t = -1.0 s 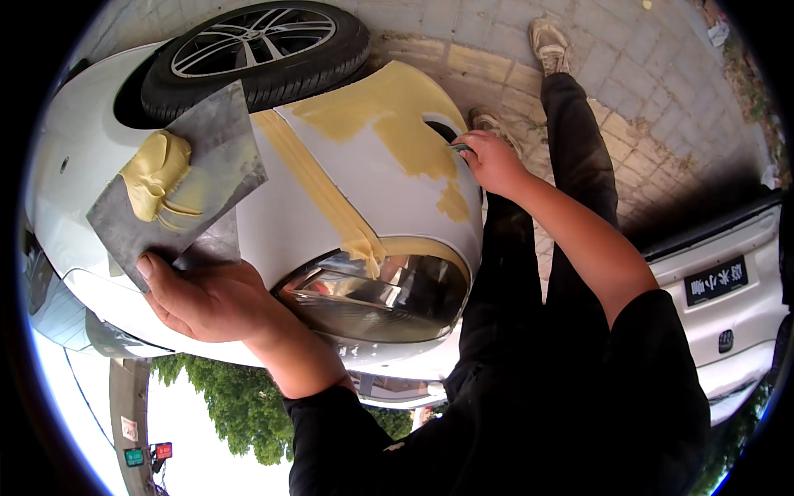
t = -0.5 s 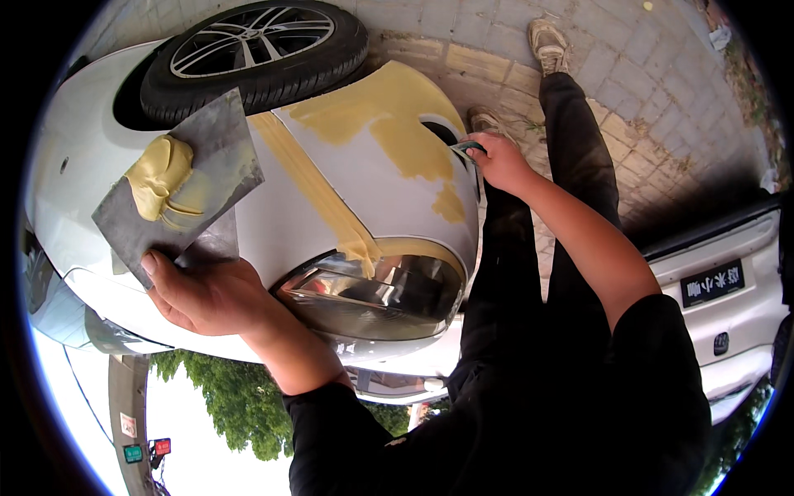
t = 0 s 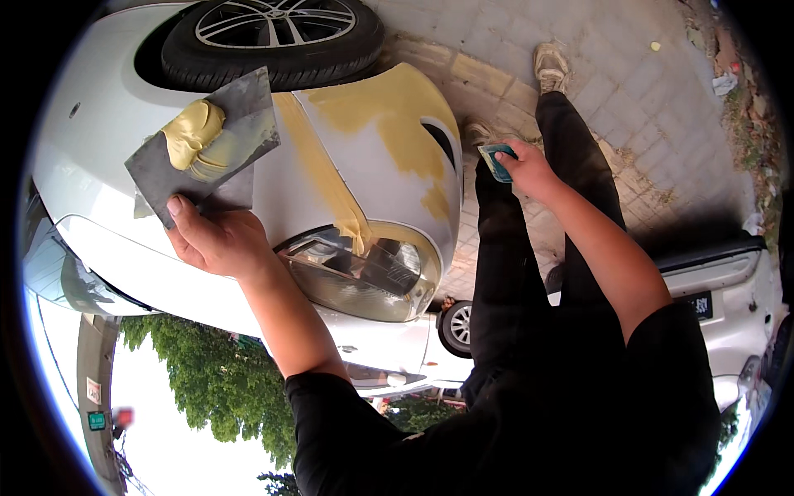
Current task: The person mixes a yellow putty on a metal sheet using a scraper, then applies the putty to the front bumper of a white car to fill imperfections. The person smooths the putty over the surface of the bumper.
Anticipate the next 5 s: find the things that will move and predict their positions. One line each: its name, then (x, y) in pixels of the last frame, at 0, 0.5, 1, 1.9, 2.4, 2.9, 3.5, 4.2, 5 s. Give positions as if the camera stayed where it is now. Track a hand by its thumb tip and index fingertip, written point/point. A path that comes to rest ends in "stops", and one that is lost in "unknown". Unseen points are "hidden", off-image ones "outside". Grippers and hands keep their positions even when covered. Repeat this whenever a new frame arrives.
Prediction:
metal sheets with yellow putty: (205, 146) (433, 308) (496, 289) (498, 211) (508, 216) (518, 222) (473, 247) (482, 237) (481, 228)
teal plastic scraper: (498, 161) (568, 196) (545, 295) (524, 217) (529, 224) (534, 229) (475, 133) (462, 166) (457, 141)
left hand: (168, 207)/(189, 199) (385, 337)/(386, 301) (480, 307)/(485, 288) (498, 225)/(493, 209) (512, 229)/(511, 217) (524, 233)/(519, 218) (470, 272)/(463, 256) (480, 257)/(466, 241) (477, 249)/(466, 233)
right hand: (497, 156)/(494, 146) (574, 180)/(568, 173) (559, 295)/(550, 294) (541, 216)/(526, 221) (543, 220)/(532, 226) (550, 226)/(540, 230) (473, 133)/(467, 122) (462, 166)/(457, 161) (460, 145)/(454, 139)

